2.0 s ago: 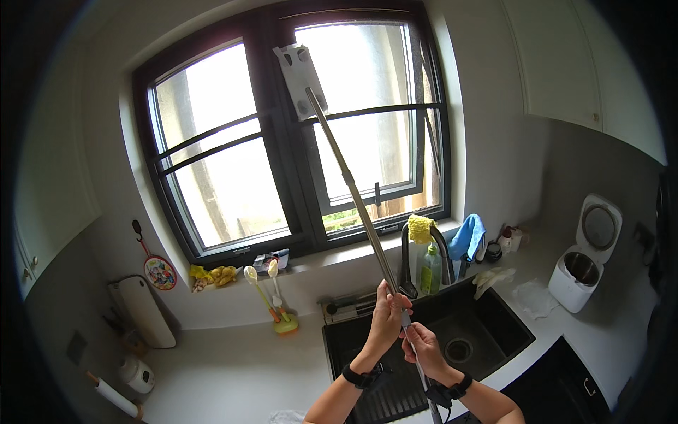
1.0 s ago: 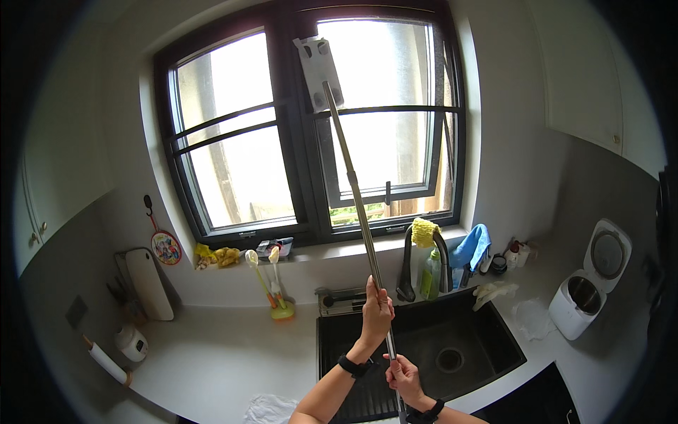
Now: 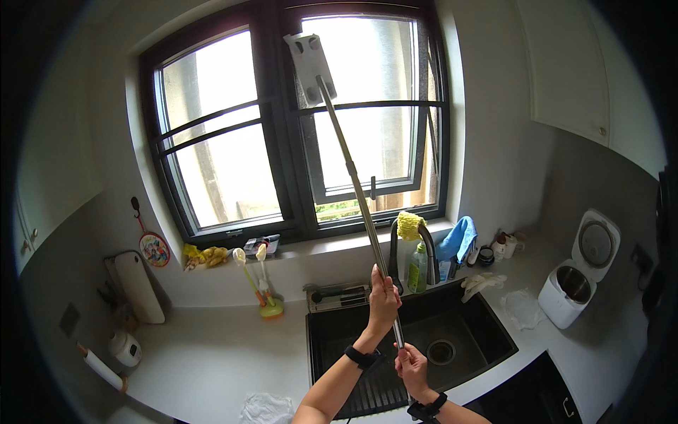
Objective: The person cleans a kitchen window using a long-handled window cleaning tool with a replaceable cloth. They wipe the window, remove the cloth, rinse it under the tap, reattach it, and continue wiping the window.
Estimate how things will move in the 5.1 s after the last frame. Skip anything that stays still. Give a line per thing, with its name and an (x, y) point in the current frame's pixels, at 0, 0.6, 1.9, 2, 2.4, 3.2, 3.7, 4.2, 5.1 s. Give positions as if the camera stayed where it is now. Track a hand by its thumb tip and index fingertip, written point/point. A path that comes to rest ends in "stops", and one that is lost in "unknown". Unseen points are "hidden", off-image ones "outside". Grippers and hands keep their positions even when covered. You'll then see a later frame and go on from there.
long-handled flat mop: (362, 204) (346, 205) (347, 204) (349, 200) (350, 208) (391, 201) (438, 196) (469, 193) (477, 164)
white cleaning cloth: (309, 68) (311, 69) (302, 65) (302, 61) (308, 69) (338, 66) (402, 66) (444, 67) (445, 41)
left hand: (391, 280)/(381, 263) (368, 285)/(357, 269) (371, 278)/(360, 259) (372, 273)/(361, 253) (378, 287)/(368, 270) (421, 270)/(413, 259) (458, 264)/(449, 253) (482, 256)/(476, 245) (492, 232)/(491, 229)
right hand: (401, 350)/(394, 347) (379, 358)/(370, 356) (378, 350)/(371, 348) (380, 348)/(373, 345) (386, 359)/(381, 357) (434, 344)/(430, 341) (461, 336)/(454, 338) (478, 327)/(471, 328) (488, 294)/(481, 296)

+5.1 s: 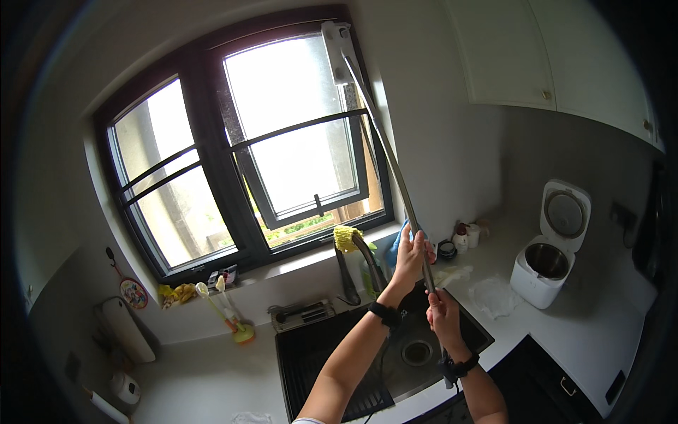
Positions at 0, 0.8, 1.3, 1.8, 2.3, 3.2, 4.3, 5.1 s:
long-handled flat mop: (394, 165) (328, 175) (352, 179) (396, 186) (369, 202) (370, 205) (365, 198) (281, 230)
white cleaning cloth: (337, 51) (262, 50) (277, 53) (341, 62) (332, 77) (308, 84) (316, 82) (218, 113)
left hand: (422, 231)/(423, 227) (359, 233)/(364, 229) (385, 233)/(387, 237) (420, 249)/(421, 249) (392, 280)/(393, 280) (408, 269)/(408, 269) (398, 279)/(397, 282) (327, 303)/(329, 306)
right hand: (430, 295)/(425, 297) (382, 302)/(383, 298) (405, 303)/(406, 300) (427, 314)/(423, 316) (398, 342)/(394, 345) (426, 329)/(426, 328) (407, 341)/(403, 344) (352, 362)/(351, 364)

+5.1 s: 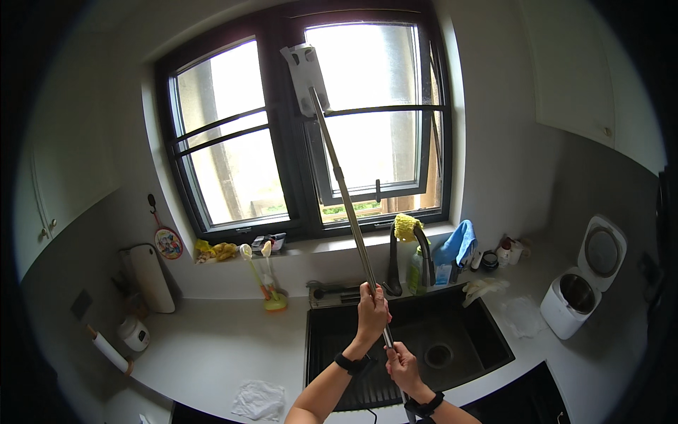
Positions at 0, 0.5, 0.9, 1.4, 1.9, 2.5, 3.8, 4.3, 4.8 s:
long-handled flat mop: (349, 207) (340, 188) (340, 199) (357, 161) (404, 157) (433, 157) (463, 180) (442, 193) (400, 203)
white cleaning cloth: (304, 78) (299, 62) (299, 74) (299, 44) (349, 35) (399, 35) (431, 59) (423, 70) (375, 72)
left hand: (380, 287)/(381, 290) (367, 265)/(367, 264) (367, 281)/(367, 280) (389, 231)/(388, 233) (431, 226)/(427, 230) (448, 229)/(445, 233) (475, 253)/(470, 254) (451, 274)/(447, 277) (419, 282)/(416, 288)
right hand: (388, 350)/(385, 352) (374, 332)/(372, 336) (372, 344)/(371, 348) (399, 302)/(395, 302) (434, 298)/(427, 300) (445, 302)/(438, 305) (465, 318)/(461, 323) (440, 337)/(435, 340) (413, 347)/(410, 352)

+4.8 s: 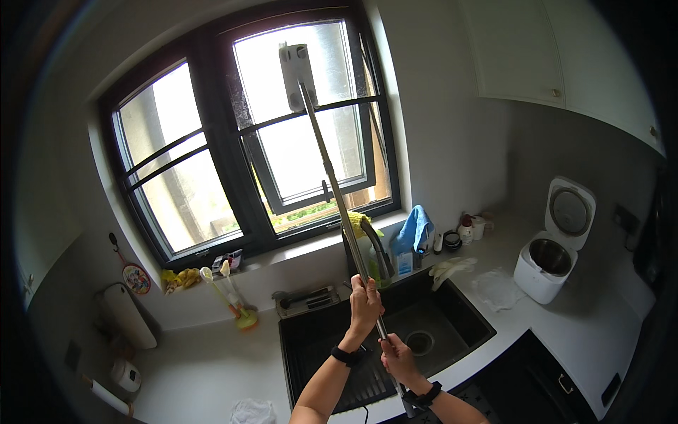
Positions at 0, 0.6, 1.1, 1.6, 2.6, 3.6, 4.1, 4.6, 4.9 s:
long-handled flat mop: (340, 201) (288, 216) (303, 207) (352, 197) (406, 176) (355, 157) (373, 174) (444, 198) (473, 251)
white cleaning cloth: (296, 75) (232, 96) (235, 95) (289, 78) (353, 61) (293, 41) (308, 45) (357, 46) (375, 72)
left hand: (373, 278)/(371, 283) (334, 286)/(335, 291) (356, 274)/(356, 280) (396, 267)/(393, 274) (437, 249)/(431, 252) (391, 221)/(390, 225) (374, 226)/(369, 217) (425, 197)/(422, 188) (445, 183)/(464, 175)
right hand: (381, 343)/(380, 348) (358, 347)/(358, 350) (380, 333)/(382, 333) (411, 329)/(412, 331) (440, 313)/(439, 315) (409, 293)/(409, 297) (414, 317)/(409, 319) (473, 369)/(472, 371) (490, 417)/(478, 418)

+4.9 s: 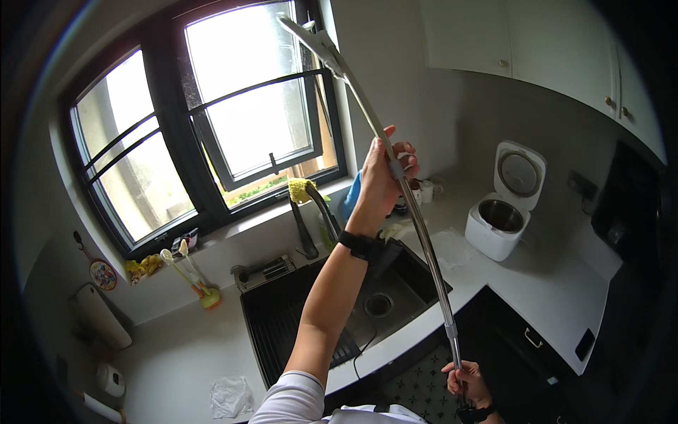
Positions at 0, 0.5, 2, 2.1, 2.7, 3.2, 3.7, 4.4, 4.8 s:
long-handled flat mop: (411, 201) (451, 226) (379, 287) (378, 286) (369, 273) (382, 267) (396, 253) (394, 261) (387, 275)
white cleaning cloth: (311, 45) (411, 90) (351, 230) (349, 229) (352, 221) (357, 237) (376, 247) (372, 262) (371, 289)
left hand: (377, 139)/(397, 132) (461, 256)/(458, 246) (356, 242)/(335, 219) (353, 242)/(332, 218) (356, 234)/(342, 231) (350, 235)/(349, 240) (401, 274)/(384, 278) (356, 262)/(356, 261) (361, 232)/(376, 233)
right hand: (457, 369)/(445, 370) (477, 344)/(482, 322) (380, 268)/(386, 265) (379, 268)/(385, 265) (373, 274)/(378, 260) (383, 257)/(390, 257) (400, 248)/(405, 247) (398, 252)/(395, 249) (389, 266)/(381, 266)

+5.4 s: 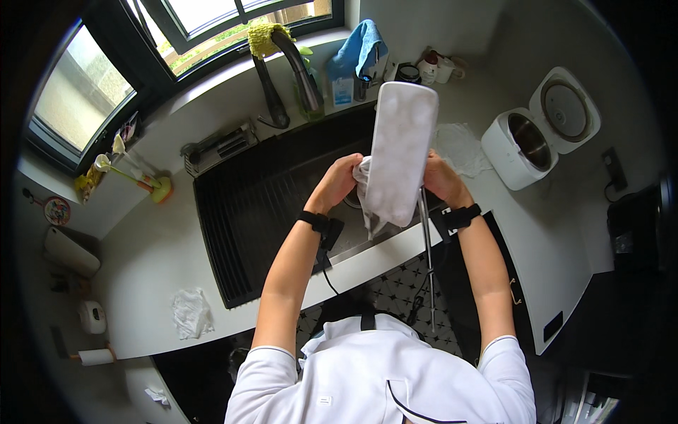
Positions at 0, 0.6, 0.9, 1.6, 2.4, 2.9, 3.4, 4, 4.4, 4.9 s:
long-handled flat mop: (403, 164) (441, 158) (454, 165) (452, 176) (458, 178) (476, 204) (500, 281) (480, 301) (446, 289) (473, 373)
white cleaning cloth: (363, 191) (362, 191) (323, 156) (310, 135) (330, 149) (323, 162) (328, 155) (323, 153) (317, 158) (320, 159)
left hand: (360, 155)/(369, 162) (351, 174)/(349, 176) (317, 151)/(304, 147) (285, 110)/(286, 109) (326, 141)/(326, 139) (325, 136)/(322, 136) (310, 132)/(313, 128) (310, 131)/(318, 129) (305, 135)/(313, 135) (304, 140)/(313, 141)
right hand: (409, 157)/(397, 156) (447, 164)/(442, 154) (459, 176)/(454, 160) (455, 188)/(457, 171) (461, 192)/(456, 177) (470, 212)/(471, 204) (485, 287)/(489, 281) (471, 304)/(480, 294) (441, 299)/(443, 299) (430, 352)/(432, 353)

